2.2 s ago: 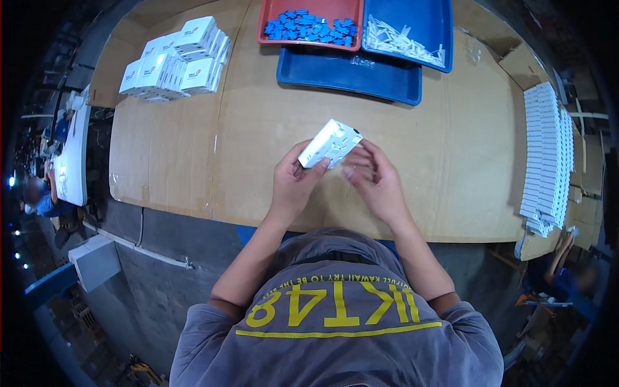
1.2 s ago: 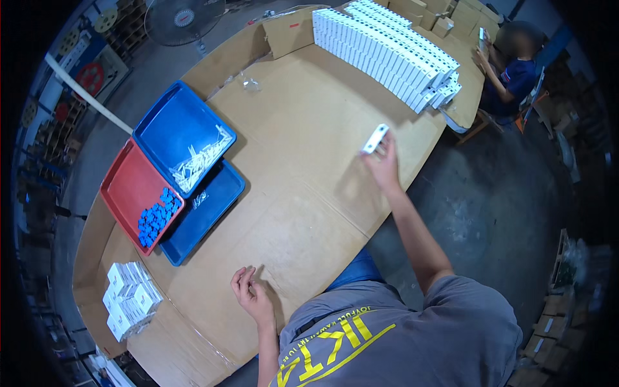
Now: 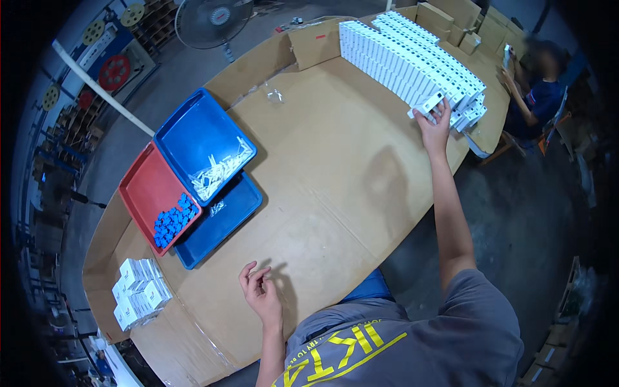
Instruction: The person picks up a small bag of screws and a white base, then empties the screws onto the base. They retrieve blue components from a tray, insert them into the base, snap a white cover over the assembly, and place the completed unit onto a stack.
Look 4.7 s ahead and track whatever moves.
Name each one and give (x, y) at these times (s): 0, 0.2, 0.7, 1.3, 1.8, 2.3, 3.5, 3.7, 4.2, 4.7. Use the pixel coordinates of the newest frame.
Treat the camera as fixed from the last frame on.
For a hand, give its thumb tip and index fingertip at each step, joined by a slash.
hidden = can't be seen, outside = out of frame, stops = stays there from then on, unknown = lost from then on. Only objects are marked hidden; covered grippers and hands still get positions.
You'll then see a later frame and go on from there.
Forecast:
assembled white plastic box with two ports: (427, 105) (400, 103) (354, 71) (327, 51) (334, 49) (324, 57) stops
white plastic box base: (133, 271) (133, 271) (133, 271) (133, 271) (133, 271) (133, 271) (133, 271) (133, 271) (133, 271) (150, 278)
white square cover with logo: (129, 270) (129, 270) (129, 270) (129, 270) (129, 270) (129, 270) (129, 270) (129, 270) (128, 270) (143, 277)
left hand: (267, 279)/(269, 270) (264, 283)/(264, 274) (268, 277)/(270, 270) (273, 283)/(276, 278) (275, 280)/(277, 273) (280, 266)/(279, 260) (230, 331)/(227, 328) stops
right hand: (414, 110)/(443, 98) (391, 109)/(418, 93) (346, 79)/(368, 67) (325, 58)/(346, 47) (330, 59)/(343, 53) (353, 135)/(351, 125) (142, 246)/(139, 231) (136, 255)/(144, 243) (135, 259)/(140, 256) (168, 265)/(158, 249)

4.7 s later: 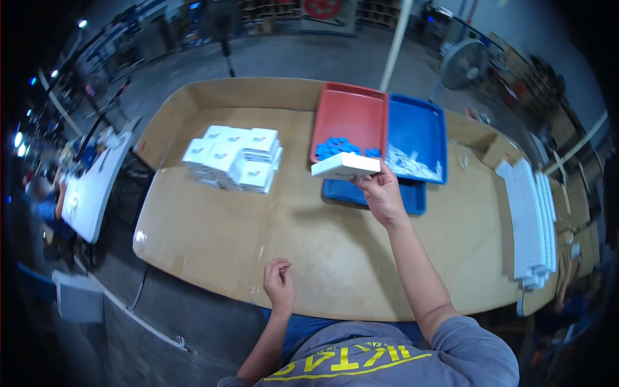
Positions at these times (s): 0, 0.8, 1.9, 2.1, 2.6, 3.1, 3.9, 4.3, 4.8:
white plastic box base: (345, 168) (366, 266) (372, 265) (371, 264) (359, 258) (353, 253) (356, 257) stops
white square cover with logo: (345, 162) (373, 268) (378, 265) (377, 264) (365, 258) (359, 253) (362, 257) stops
left hand: (284, 271)/(288, 266) (357, 252)/(377, 259) (365, 254)/(376, 259) (364, 255)/(375, 258) (355, 250)/(355, 241) (348, 251)/(344, 234) (350, 257)/(347, 237) (345, 260)/(339, 237) (361, 272)/(340, 238)
right hand: (355, 178)/(360, 160) (376, 263)/(375, 248) (372, 283)/(373, 249) (376, 283)/(372, 249) (378, 262)/(369, 243) (355, 274)/(357, 251) (361, 272)/(361, 250) (358, 274)/(355, 254) (357, 265)/(353, 251)

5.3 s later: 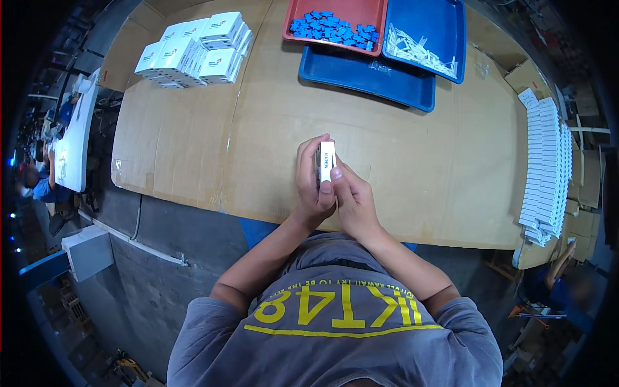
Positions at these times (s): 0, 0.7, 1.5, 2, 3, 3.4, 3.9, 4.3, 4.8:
white plastic box base: (325, 163) (323, 161) (340, 180) (328, 159) (324, 160) (332, 159) (331, 154) (328, 154) (328, 161)
white square cover with logo: (333, 162) (332, 160) (349, 181) (338, 155) (330, 157) (339, 158) (340, 158) (336, 155) (338, 159)
left hand: (328, 180)/(322, 138) (330, 188)/(312, 130) (321, 151)/(358, 157) (329, 154)/(326, 134) (322, 156)/(333, 157) (333, 164)/(323, 132) (328, 148)/(328, 129) (315, 151)/(327, 127) (312, 159)/(326, 130)
right hand: (334, 172)/(327, 152) (340, 166)/(333, 150) (338, 211)/(343, 159) (356, 168)/(350, 139) (340, 177)/(337, 158) (352, 161)/(341, 154) (335, 178)/(340, 151) (334, 183)/(339, 150) (339, 184)/(341, 154)

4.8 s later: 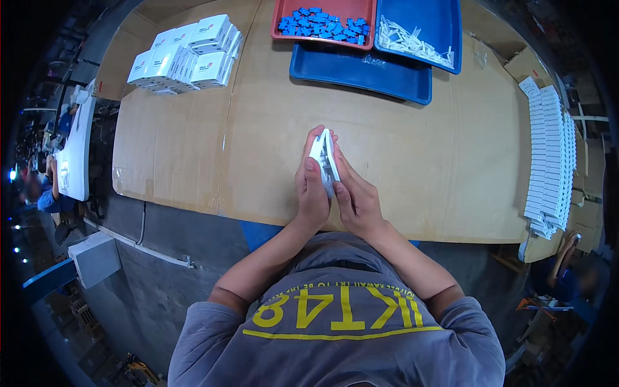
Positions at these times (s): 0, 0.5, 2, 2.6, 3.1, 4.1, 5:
white plastic box base: (321, 162) (319, 164) (332, 158) (336, 175) (350, 159) (327, 157) (335, 157)
white square cover with logo: (332, 159) (332, 168) (340, 157) (346, 174) (357, 156) (335, 154) (343, 157)
left hand: (304, 161)/(319, 130) (298, 172)/(316, 127) (333, 179)/(321, 130) (318, 146)/(355, 152) (348, 160)/(348, 136) (323, 148)/(341, 156) (334, 149)/(329, 127)
right hand: (335, 184)/(335, 153) (350, 157)/(332, 154) (343, 161)/(336, 144) (332, 198)/(341, 152) (366, 161)/(355, 138) (346, 172)/(341, 151) (341, 166)/(342, 144)

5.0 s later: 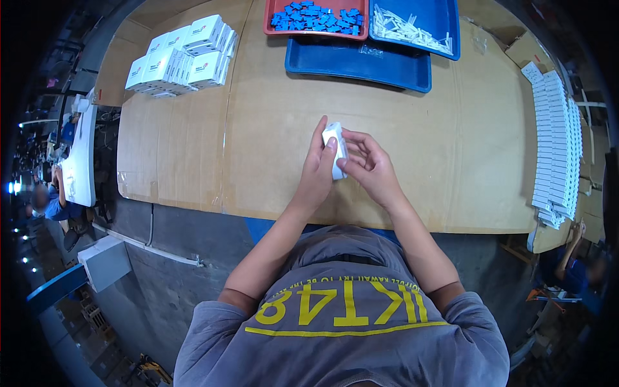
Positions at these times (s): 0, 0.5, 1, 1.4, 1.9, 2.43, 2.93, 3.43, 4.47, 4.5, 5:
white plastic box base: (334, 150) (325, 143) (320, 151) (332, 151) (328, 144) (328, 131) stops
white square cover with logo: (341, 150) (333, 145) (337, 145) (366, 142) (370, 154) (370, 137) stops
small clear bag of screws: (370, 51) (370, 51) (370, 51) (370, 51) (370, 51) (370, 51) (370, 51) (369, 54) (344, 115) (344, 119) (344, 137)
left hand: (332, 142)/(327, 120) (319, 149)/(322, 120) (304, 153)/(313, 118) (311, 140)/(323, 121) (319, 178)/(330, 159) (335, 170)/(336, 148) (337, 170)/(336, 148) (323, 160)/(321, 143) (332, 120)/(349, 114) (331, 118)/(347, 113) (331, 125)/(346, 122)
right hand: (340, 159)/(341, 136) (336, 170)/(339, 140) (348, 165)/(341, 138) (372, 146)/(375, 127) (377, 178)/(379, 167) (375, 114)/(379, 101) (360, 66)/(372, 59) (379, 63)/(378, 60) (362, 133)/(356, 133) (362, 136)/(356, 137) (359, 136)/(349, 138)

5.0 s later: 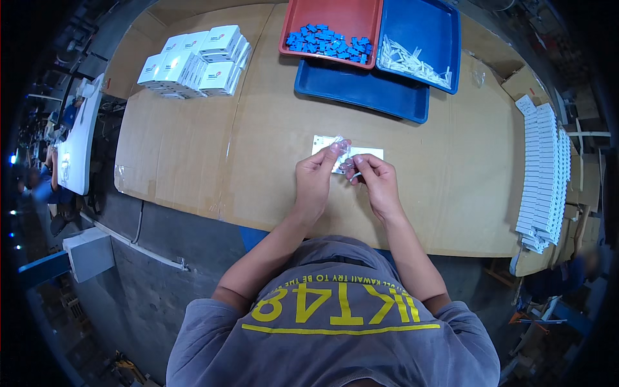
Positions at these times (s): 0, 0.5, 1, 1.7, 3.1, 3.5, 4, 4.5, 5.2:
small clear bag of screws: (344, 160) (344, 161) (347, 163) (353, 172) (354, 192) (344, 192) (336, 196) stops
left hand: (333, 147)/(346, 145) (332, 148)/(345, 145) (350, 167)/(349, 160) (345, 163)/(358, 181) (353, 174)/(366, 185) (337, 174)/(357, 186) (328, 179)/(348, 190) stops
right hand: (357, 159)/(347, 160) (348, 170)/(345, 165) (363, 169)/(356, 156) (358, 183)/(364, 177) (359, 169)/(352, 189) (416, 90)/(412, 89) (429, 74)/(425, 74) (420, 69)/(410, 67) (411, 64)/(409, 61)

